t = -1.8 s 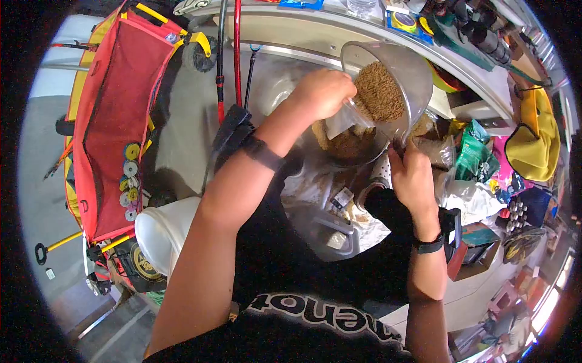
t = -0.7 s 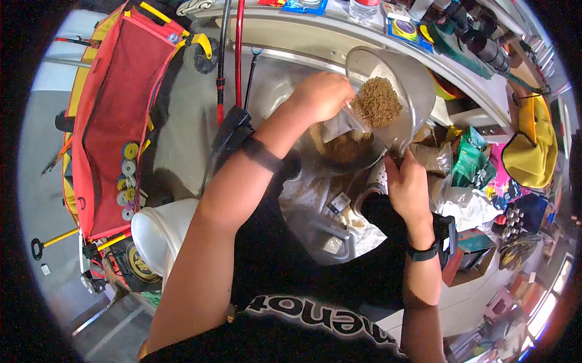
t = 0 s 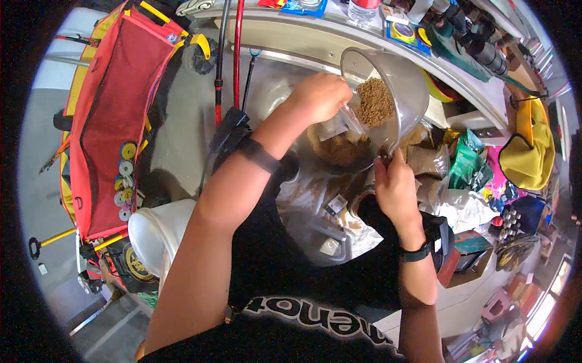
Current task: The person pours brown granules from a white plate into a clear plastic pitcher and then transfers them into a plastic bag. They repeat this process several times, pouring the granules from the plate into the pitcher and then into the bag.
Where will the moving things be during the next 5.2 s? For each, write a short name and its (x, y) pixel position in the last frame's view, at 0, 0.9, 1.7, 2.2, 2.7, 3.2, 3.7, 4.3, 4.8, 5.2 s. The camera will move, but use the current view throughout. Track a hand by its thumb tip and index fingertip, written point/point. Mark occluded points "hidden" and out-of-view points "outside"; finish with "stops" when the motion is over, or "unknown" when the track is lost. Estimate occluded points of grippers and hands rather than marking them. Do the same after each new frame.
clear plastic pitcher with handle: (386, 95) (376, 96) (395, 90) (380, 92) (447, 99) (440, 98) (463, 102) (483, 110) (475, 108) (454, 101)
clear zip bag of brown granules: (341, 127) (337, 127) (345, 121) (343, 122) (358, 124) (368, 144) (373, 139) (387, 137) (379, 135) (370, 129)
left hand: (336, 100)/(337, 101) (337, 99)/(336, 99) (338, 102)/(333, 101) (335, 99)/(333, 99) (342, 111)/(340, 112) (352, 125)/(349, 128) (352, 118)/(348, 121) (373, 121)/(361, 111) (357, 115)/(374, 110) (356, 112)/(372, 104)
right hand: (379, 162)/(388, 157) (367, 168)/(379, 150) (383, 160)/(393, 151) (372, 165)/(381, 149) (394, 141)/(406, 136) (389, 139)/(397, 141) (406, 131)/(416, 128) (422, 128)/(432, 132) (414, 127)/(423, 131) (401, 128)/(409, 131)

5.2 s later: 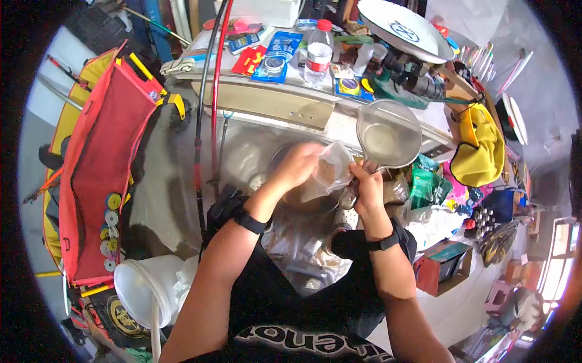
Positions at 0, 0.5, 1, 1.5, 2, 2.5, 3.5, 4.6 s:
clear plastic pitcher with handle: (389, 134) (353, 138) (295, 111) (272, 36) (295, 33) stops
clear zip bag of brown granules: (328, 171) (317, 174) (302, 168) (296, 157) (296, 155) (297, 153) (354, 151) (380, 139)
left hand: (316, 158)/(327, 151) (305, 157)/(317, 145) (286, 158)/(294, 148) (278, 152)/(285, 141) (279, 151)/(285, 138) (279, 148)/(286, 135) (337, 139)/(342, 117) (355, 172)/(351, 133)
right hand: (352, 165)/(359, 165) (344, 169)/(345, 170) (332, 149)/(330, 148) (275, 55)/(280, 62) (282, 45)/(285, 50) (283, 87)/(291, 82) (341, 160)/(353, 146) (354, 180)/(374, 144)

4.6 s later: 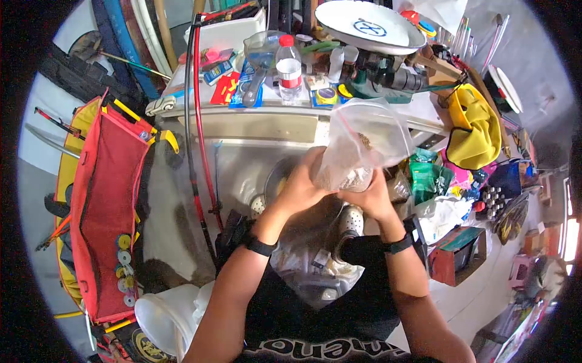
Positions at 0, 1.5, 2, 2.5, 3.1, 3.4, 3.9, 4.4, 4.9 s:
clear zip bag of brown granules: (359, 148) (402, 141) (456, 65) (447, 37) (445, 36) (448, 32) (443, 21) (436, 13) (431, 8)
left hand: (339, 187)/(328, 148) (329, 197)/(328, 156) (312, 194)/(319, 174) (311, 197)/(315, 181) (314, 196)/(317, 182) (317, 195)/(319, 182) (322, 192)/(325, 178) (330, 190)/(333, 177) (331, 190)/(335, 177)
right hand: (339, 195)/(355, 154) (395, 168)/(398, 140) (469, 79)/(463, 70) (464, 37)/(459, 40) (467, 36)/(458, 33) (469, 28)/(461, 28) (461, 13)/(457, 13) outside outside

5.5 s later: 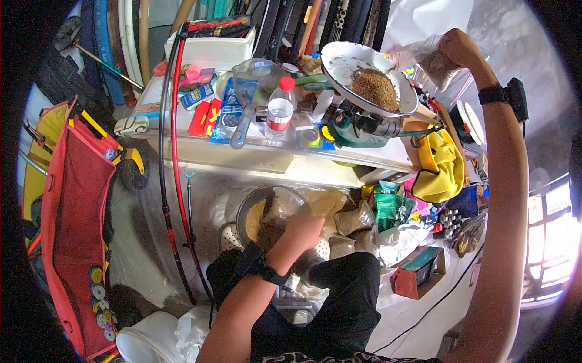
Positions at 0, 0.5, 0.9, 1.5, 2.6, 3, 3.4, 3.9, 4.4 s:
clear zip bag of brown granules: (427, 62) (427, 60) (427, 61) (439, 97) (318, 227) (305, 233) (292, 235) (297, 235) (298, 233)
right hand: (444, 44)/(447, 44) (441, 41)/(446, 40) (444, 41)/(446, 42) (456, 105)/(452, 100) (318, 226)/(311, 219) (303, 226)/(300, 218) (299, 234)/(294, 229) (323, 208)/(323, 205) (403, 119)/(413, 116)

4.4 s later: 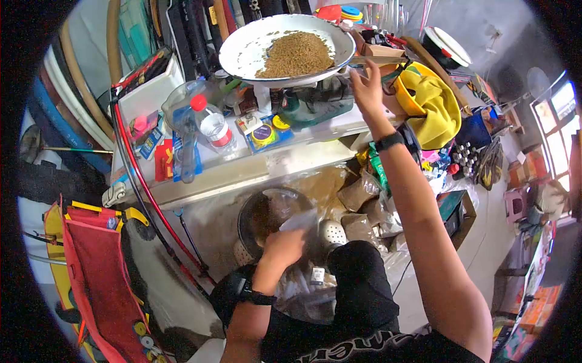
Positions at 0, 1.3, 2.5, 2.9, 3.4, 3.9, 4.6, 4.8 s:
clear plastic pitcher with handle: (188, 107) (188, 107) (188, 107) (188, 107) (188, 107) (184, 113) (187, 235) (206, 249)
left hand: (303, 243)/(300, 234) (307, 239)/(305, 229) (304, 233)/(307, 226) (301, 229)/(304, 221) (198, 188)/(176, 170) (196, 158)/(195, 154) (229, 321)/(205, 287) (253, 327)/(237, 297)
right hand: (353, 72)/(365, 63) (367, 52)/(365, 53) (292, 209)/(292, 211) (294, 201)/(292, 203) (303, 205)/(303, 198) (311, 198)/(311, 195) (339, 156)/(335, 143) (362, 77)/(348, 85)

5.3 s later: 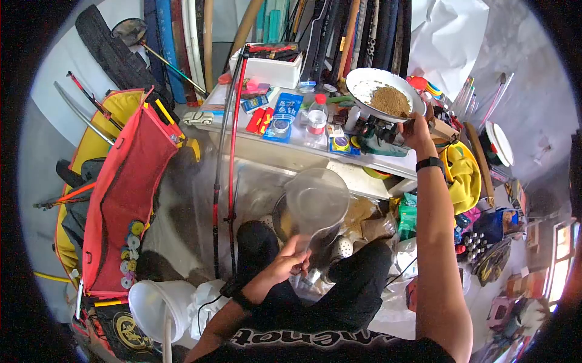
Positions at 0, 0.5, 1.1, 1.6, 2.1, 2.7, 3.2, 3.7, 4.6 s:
clear plastic pitcher with handle: (316, 200) (318, 205) (321, 220) (325, 227) (326, 227) (327, 226) (329, 227) stops
white enamel plate with blue emblem: (386, 95) (407, 132) (383, 209) (381, 207) (379, 200) (376, 196) (374, 195) (375, 194) (357, 210)
left hand: (306, 255)/(308, 238) (305, 256)/(308, 241) (307, 269)/(311, 254) (309, 273)/(314, 258) stops
right hand: (411, 109)/(403, 110) (442, 170)/(432, 166) (399, 253)/(400, 238) (394, 250)/(398, 236) (394, 244)/(398, 232) (392, 241)/(397, 228) (393, 237)/(396, 227) (392, 237)/(395, 228) (388, 244)/(391, 235)

